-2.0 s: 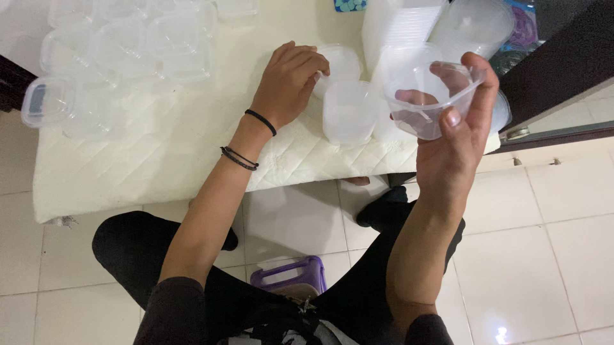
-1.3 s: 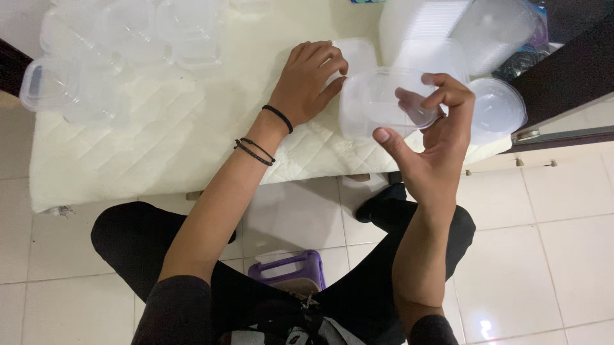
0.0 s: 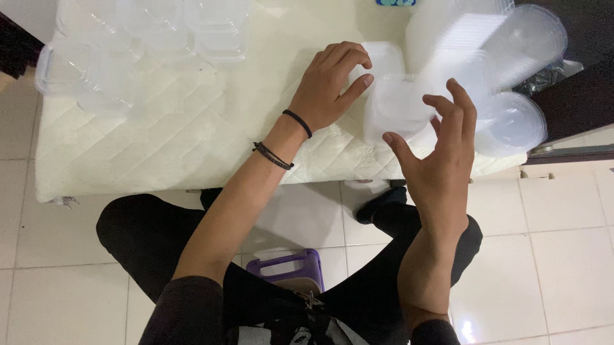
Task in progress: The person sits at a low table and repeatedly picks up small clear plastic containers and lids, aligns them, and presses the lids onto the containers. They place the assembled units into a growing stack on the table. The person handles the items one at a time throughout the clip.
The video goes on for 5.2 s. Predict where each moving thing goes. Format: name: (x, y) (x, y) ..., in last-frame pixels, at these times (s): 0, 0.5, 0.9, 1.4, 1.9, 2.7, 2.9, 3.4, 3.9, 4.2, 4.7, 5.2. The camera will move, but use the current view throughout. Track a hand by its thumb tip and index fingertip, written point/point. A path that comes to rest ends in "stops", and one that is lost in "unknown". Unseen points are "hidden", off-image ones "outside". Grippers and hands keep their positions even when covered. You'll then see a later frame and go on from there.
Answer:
small clear lidded container: (67, 70) (67, 70) (67, 70) (67, 70) (67, 70) (231, 131) (263, 125) (309, 140) (323, 146) (328, 150) (331, 151) (333, 159)
left hand: (371, 78)/(366, 70) (352, 73)/(346, 67) (272, 115)/(263, 103) (221, 121)/(218, 114) (136, 93)/(20, 88) (268, 156)/(187, 93) (285, 166)/(224, 87) (325, 174)/(296, 85) (340, 179)/(313, 103) (346, 179)/(319, 104) (348, 178)/(323, 105) (339, 193)/(319, 101)
right hand: (385, 137)/(426, 98) (371, 138)/(401, 121) (319, 132)/(342, 112) (226, 137)/(228, 107) (228, 140)/(232, 106) (244, 164)/(267, 83) (276, 150)/(295, 78) (313, 170)/(324, 116) (314, 171)/(325, 125) (318, 176)/(331, 127) (328, 177)/(335, 129) (323, 189)/(329, 139)

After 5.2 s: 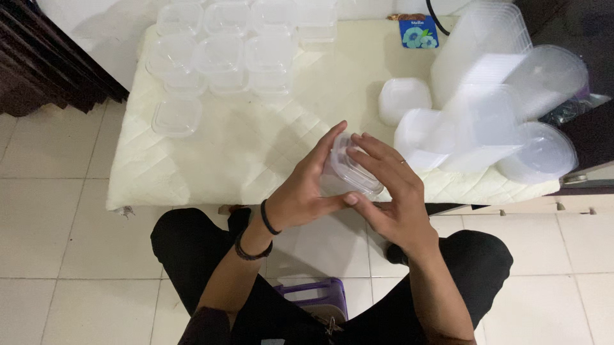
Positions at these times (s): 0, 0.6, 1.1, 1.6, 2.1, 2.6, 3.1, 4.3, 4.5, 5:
small clear lidded container: (353, 168) (357, 176) (352, 185) (350, 172) (356, 171) (346, 176) (349, 172) (344, 174) (348, 174) (350, 174)
left hand: (359, 202)/(342, 123) (366, 204)/(350, 128) (348, 197)/(356, 137) (362, 200)/(344, 130) (366, 202)/(347, 132) (361, 202)/(337, 130) (361, 191)/(340, 131) (362, 202)/(333, 125) (364, 201)/(335, 128) (359, 199)/(342, 132)
right hand: (344, 196)/(350, 152) (346, 191)/(350, 151) (347, 202)/(346, 164) (353, 180)/(355, 145) (357, 187)/(364, 145) (349, 186)/(350, 148) (351, 187)/(359, 145) (349, 189)/(356, 149) (358, 186)/(360, 150) (355, 188)/(361, 149)

